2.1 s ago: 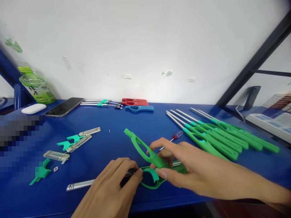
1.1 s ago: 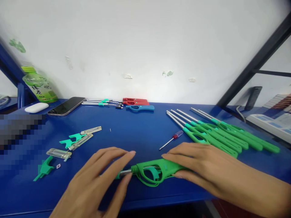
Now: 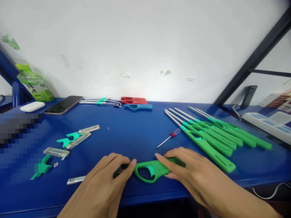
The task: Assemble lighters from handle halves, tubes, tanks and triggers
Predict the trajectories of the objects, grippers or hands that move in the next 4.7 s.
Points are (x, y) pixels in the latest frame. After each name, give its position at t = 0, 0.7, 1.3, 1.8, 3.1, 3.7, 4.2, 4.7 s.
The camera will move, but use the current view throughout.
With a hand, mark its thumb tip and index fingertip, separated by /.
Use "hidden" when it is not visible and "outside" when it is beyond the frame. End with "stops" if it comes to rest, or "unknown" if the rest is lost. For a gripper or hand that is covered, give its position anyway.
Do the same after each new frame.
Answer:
green handle cover half: (160, 168) (161, 172) (163, 178) (163, 179) (155, 148) (148, 147) stops
green lighter body with metal tube: (145, 173) (145, 175) (146, 180) (146, 181) (146, 138) (140, 139) stops
small screwdriver with red-purple handle: (171, 136) (171, 136) (171, 136) (171, 136) (171, 136) (169, 138) (184, 151) (185, 147)
left hand: (119, 173)/(140, 164) (122, 171)/(129, 165) (115, 183)/(135, 170) (111, 180)/(133, 169) (116, 159)/(129, 152) (100, 128)/(106, 131) (110, 132)/(111, 124) unknown
right hand: (168, 174)/(153, 157) (169, 181)/(159, 162) (179, 184)/(166, 167) (181, 188)/(169, 168) (161, 162)/(151, 148) (173, 133)/(170, 134) (173, 136)/(178, 139) (178, 134)/(183, 138)

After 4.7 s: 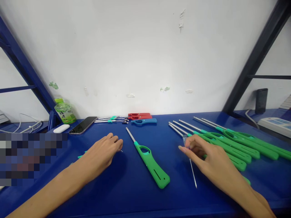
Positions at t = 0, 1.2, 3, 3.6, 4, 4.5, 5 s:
small screwdriver with red-purple handle: (190, 160) (193, 149) (184, 151) (173, 156) (172, 157) (173, 160) (172, 161)
right hand: (180, 147)/(187, 150) (188, 142)/(189, 128) (180, 154)/(192, 132) (171, 160)/(167, 141) (168, 160)/(161, 142) (171, 160)/(157, 149) (168, 160)/(158, 153)

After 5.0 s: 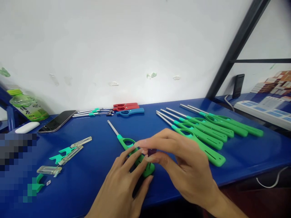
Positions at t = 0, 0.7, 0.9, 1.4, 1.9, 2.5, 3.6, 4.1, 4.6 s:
green handle cover half: (138, 154) (138, 155) (138, 156) (138, 156) (138, 157) (138, 157) (139, 157) (139, 156) (140, 163)
green lighter body with metal tube: (129, 145) (129, 145) (129, 145) (129, 145) (129, 145) (129, 146) (130, 146) (130, 145) (128, 152)
small screwdriver with red-purple handle: (151, 154) (153, 157) (155, 151) (151, 157) (155, 154) (150, 160) (148, 159) (141, 157) (161, 139)
left hand: (145, 173)/(153, 158) (145, 174)/(152, 156) (144, 174)/(152, 158) (146, 173)/(153, 156) (145, 174)/(151, 157) (146, 175)/(152, 157) (145, 175)/(152, 158) (145, 174)/(152, 157) (150, 185)/(153, 164)
right hand: (149, 153)/(134, 147) (157, 150)/(136, 145) (146, 153)/(138, 139) (151, 156)/(130, 149) (148, 157)/(140, 143) (153, 155)/(132, 144) (149, 159)/(129, 149) (153, 157)/(137, 156) (166, 139)/(163, 139)

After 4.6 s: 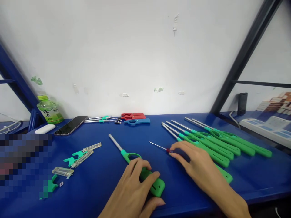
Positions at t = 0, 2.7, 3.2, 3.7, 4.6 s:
green handle cover half: (145, 173) (195, 165) (192, 163) stops
green lighter body with metal tube: (134, 160) (184, 152) stops
blue handle cover half: (137, 121) (137, 121) (134, 123) (136, 144) (144, 133)
blue handle base half: hidden hidden (136, 125) (139, 147) (145, 151)
right hand: (172, 151)/(170, 151) (182, 156)/(186, 154) (140, 124)/(139, 119) (143, 146)/(141, 140) (171, 152)/(176, 157)

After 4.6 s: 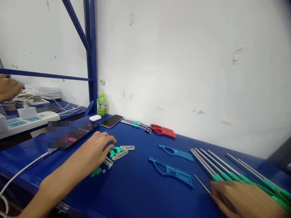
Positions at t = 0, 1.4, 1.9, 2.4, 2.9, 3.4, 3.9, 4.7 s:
blue handle base half: (173, 172) (175, 202) outside outside outside outside stops
metal tube with teal collar and wires: (135, 125) (134, 127) (136, 146) (138, 171) (141, 201) (140, 200) (138, 203) (138, 203)
left hand: (114, 143)/(116, 144) (132, 127)/(133, 127) unknown
right hand: (210, 189)/(215, 199) (199, 211)/(184, 196) outside/(189, 206) outside/(189, 203) outside/(189, 204) outside/(191, 214) stops

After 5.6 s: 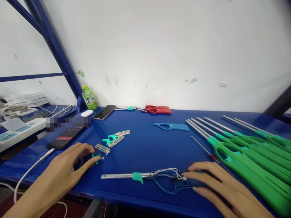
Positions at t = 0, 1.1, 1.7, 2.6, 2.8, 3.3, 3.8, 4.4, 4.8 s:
blue handle base half: (178, 182) (177, 182) (181, 185) (186, 180) (186, 181) (186, 181) (186, 180) (185, 180) (184, 179)
metal tube with teal collar and wires: (137, 177) (137, 177) (146, 177) (143, 178) (143, 177) (143, 177) (142, 174) stops
teal plastic trigger: (95, 159) (158, 175) (171, 184) (178, 183) (178, 185) (179, 186) (179, 184) stops
left hand: (100, 156)/(93, 152) (150, 186)/(166, 171) (147, 179)/(167, 175) (158, 180)/(168, 179) (159, 181)/(169, 182) (155, 182)/(170, 179) (152, 181)/(168, 175) stops
right hand: (197, 187)/(184, 174) (184, 177)/(180, 178) (184, 175)/(183, 181) (187, 180)/(186, 184) (185, 183)/(186, 188) (185, 183)/(190, 191) (184, 185)/(187, 185) (189, 173)/(185, 184) (181, 170)/(180, 180)

